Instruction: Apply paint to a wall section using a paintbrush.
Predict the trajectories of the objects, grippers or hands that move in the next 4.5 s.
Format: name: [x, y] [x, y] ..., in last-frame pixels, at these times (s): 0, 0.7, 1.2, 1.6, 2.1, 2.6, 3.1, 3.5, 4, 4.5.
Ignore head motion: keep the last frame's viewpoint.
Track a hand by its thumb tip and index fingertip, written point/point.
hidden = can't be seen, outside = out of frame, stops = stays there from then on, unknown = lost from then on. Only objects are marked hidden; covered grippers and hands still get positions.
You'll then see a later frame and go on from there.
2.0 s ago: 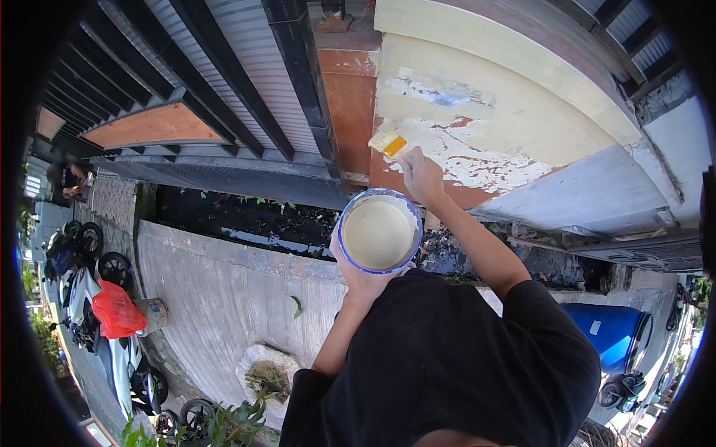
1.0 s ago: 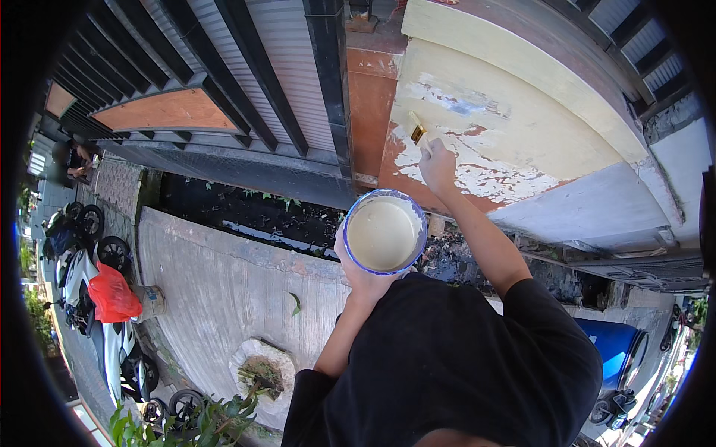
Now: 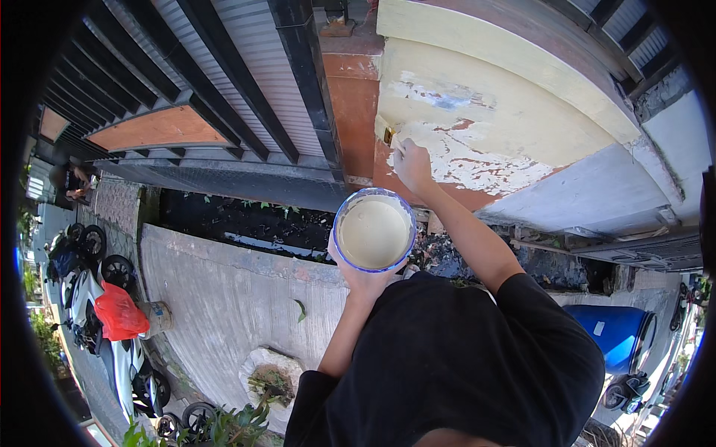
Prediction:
blue paint can with cream paint: [375, 230] [378, 231] [381, 227] [369, 231] [371, 224] [375, 229] [384, 221] [393, 225] [404, 225] [392, 228]
wooden paintbrush with gold ferrule: [389, 136] [397, 131] [486, 173] [431, 138] [470, 151] [462, 151] [507, 179] [485, 158] [476, 161] [503, 171]
left hand: [405, 256]/[344, 223] [410, 257]/[351, 220] [410, 255]/[354, 216] [404, 252]/[359, 216] [408, 242]/[371, 208] [408, 251]/[363, 209] [419, 242]/[383, 200] [430, 247]/[395, 204] [440, 246]/[404, 204] [430, 249]/[402, 215]
right hand: [397, 148]/[403, 150] [406, 142]/[412, 143] [484, 180]/[488, 183] [418, 155]/[418, 155] [470, 168]/[472, 159] [450, 161]/[454, 155] [501, 187]/[505, 183] [474, 164]/[476, 163] [476, 167]/[475, 166] [493, 179]/[493, 176]

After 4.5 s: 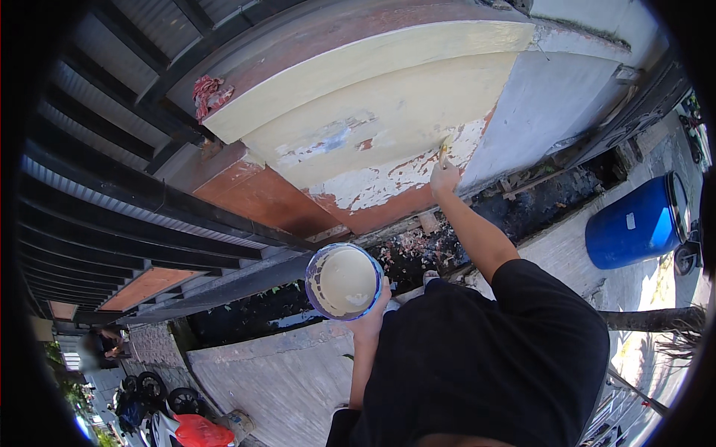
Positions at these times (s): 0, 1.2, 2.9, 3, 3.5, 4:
blue paint can with cream paint: [345, 282] [355, 272] [357, 272] [353, 271] stops
wooden paintbrush with gold ferrule: [443, 151] [451, 141] [493, 141] [444, 141] [388, 147] [349, 168]
right hand: [438, 165]/[438, 161] [446, 155]/[447, 155] [481, 151]/[482, 145] [444, 158]/[445, 152] [397, 158]/[396, 154] [359, 182]/[358, 177]

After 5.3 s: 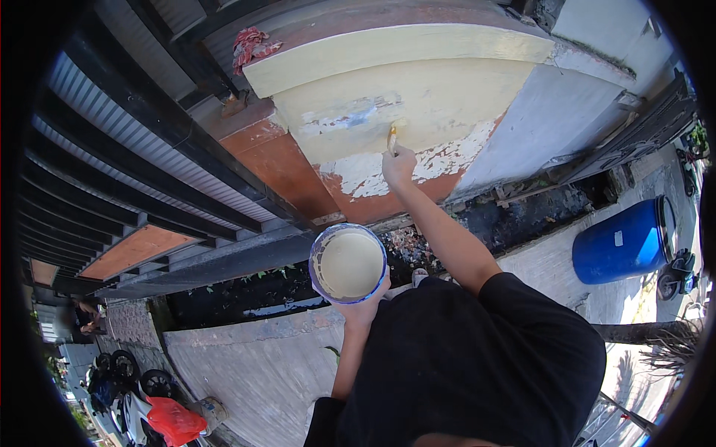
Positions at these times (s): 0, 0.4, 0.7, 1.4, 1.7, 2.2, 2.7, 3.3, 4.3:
blue paint can with cream paint: [348, 264] [358, 261] [367, 252] [406, 231] [407, 233] [402, 234] [403, 230] [407, 231] [401, 236]
wooden paintbrush with gold ferrule: [392, 135] [457, 136] [472, 149] [427, 220] [408, 218] [412, 216] [397, 203] [401, 207] [433, 232]
left hand: [388, 274]/[333, 251] [394, 273]/[335, 250] [399, 269]/[340, 247] [428, 257]/[369, 224] [427, 260]/[370, 227] [423, 262]/[366, 229] [424, 257]/[370, 222] [426, 259]/[374, 225] [422, 264]/[367, 232]
right hand: [392, 154]/[392, 153] [455, 145]/[455, 146] [480, 156]/[476, 162] [462, 207]/[455, 195] [444, 224]/[444, 222] [445, 202]/[440, 197] [451, 228]/[442, 212] [456, 230]/[445, 210] [464, 231]/[450, 219]

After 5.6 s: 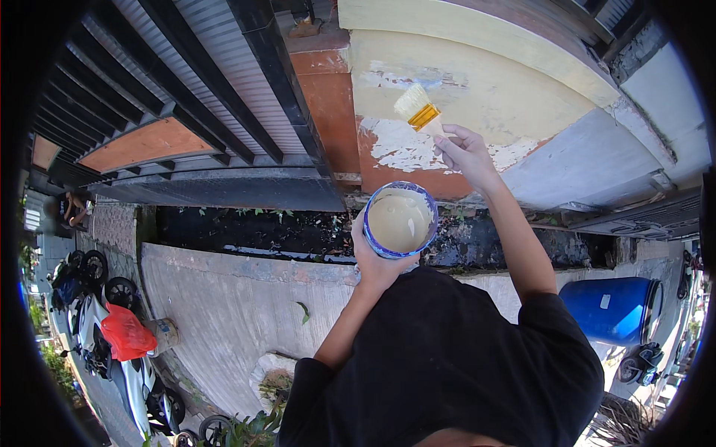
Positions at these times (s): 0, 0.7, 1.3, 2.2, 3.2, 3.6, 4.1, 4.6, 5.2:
blue paint can with cream paint: [401, 220] [384, 226] [388, 225] [396, 217] [387, 210] [389, 212] hidden hidden [389, 209]
wooden paintbrush with gold ferrule: [425, 118] [384, 93] [393, 102] [406, 91] [477, 129] [393, 93] [483, 102] [425, 80] [430, 105]
left hand: [418, 249]/[367, 209] [407, 254]/[346, 219] [410, 253]/[352, 216] [419, 245]/[360, 205] [414, 238]/[357, 199] [415, 240]/[356, 201] unknown
right hand: [437, 138]/[431, 132] [396, 108]/[394, 98] [403, 117]/[402, 106] [416, 105]/[416, 94] [482, 139]/[481, 133] [411, 109]/[400, 96] [484, 120]/[480, 106] [442, 100]/[433, 89] [443, 122]/[449, 117]

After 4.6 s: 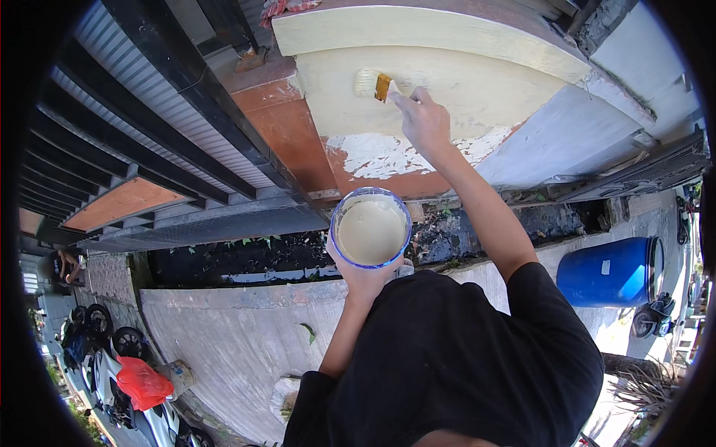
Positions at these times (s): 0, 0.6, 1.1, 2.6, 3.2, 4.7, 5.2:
blue paint can with cream paint: hidden [368, 231] [372, 227] [372, 232] [381, 228] [395, 219] [393, 225]
wooden paintbrush with gold ferrule: [385, 88] [394, 114] [498, 108] [417, 118] [461, 129] [489, 146] [470, 140]
right hand: [406, 106]/[395, 96] [410, 130]/[416, 123] [502, 120]/[506, 130] [424, 127]/[434, 135] [452, 148]/[456, 138] [475, 156]/[482, 149] [470, 157]/[473, 149]

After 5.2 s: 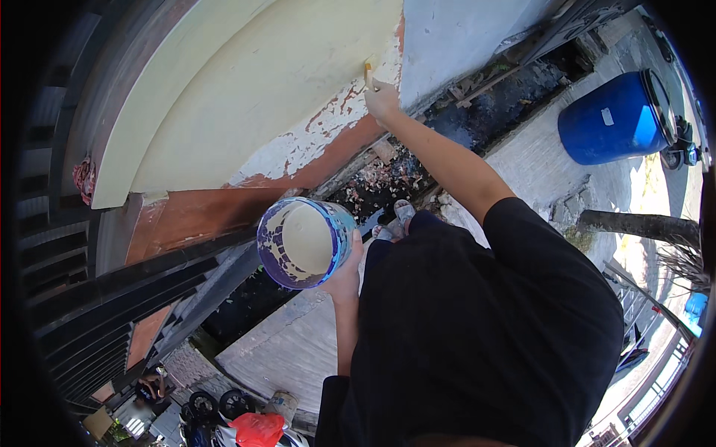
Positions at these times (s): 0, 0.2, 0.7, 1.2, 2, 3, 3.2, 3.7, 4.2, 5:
blue paint can with cream paint: [305, 242] [311, 236] [326, 228] [360, 210] [427, 182] [444, 200] [446, 199] [447, 192] [443, 196] [431, 199]
wooden paintbrush with gold ferrule: [368, 74] [368, 114] [438, 159] [453, 156] [502, 89] [470, 204] [479, 199] [487, 199] [473, 199] [472, 195]
left hand: [356, 230]/[310, 221] [362, 233]/[331, 219] [375, 238]/[351, 220] [407, 227]/[364, 196] [462, 195]/[407, 174] [465, 219]/[402, 188] [468, 218]/[407, 188] [472, 215]/[414, 178] [467, 214]/[402, 185] [464, 219]/[401, 185]
right hand: [378, 92]/[378, 78] [379, 129]/[372, 116] [438, 179]/[438, 163] [454, 177]/[453, 160] [526, 104]/[512, 92] [516, 197]/[513, 185] [526, 201]/[525, 183] [509, 193]/[517, 176] [489, 207]/[500, 187] [488, 185]/[493, 173]

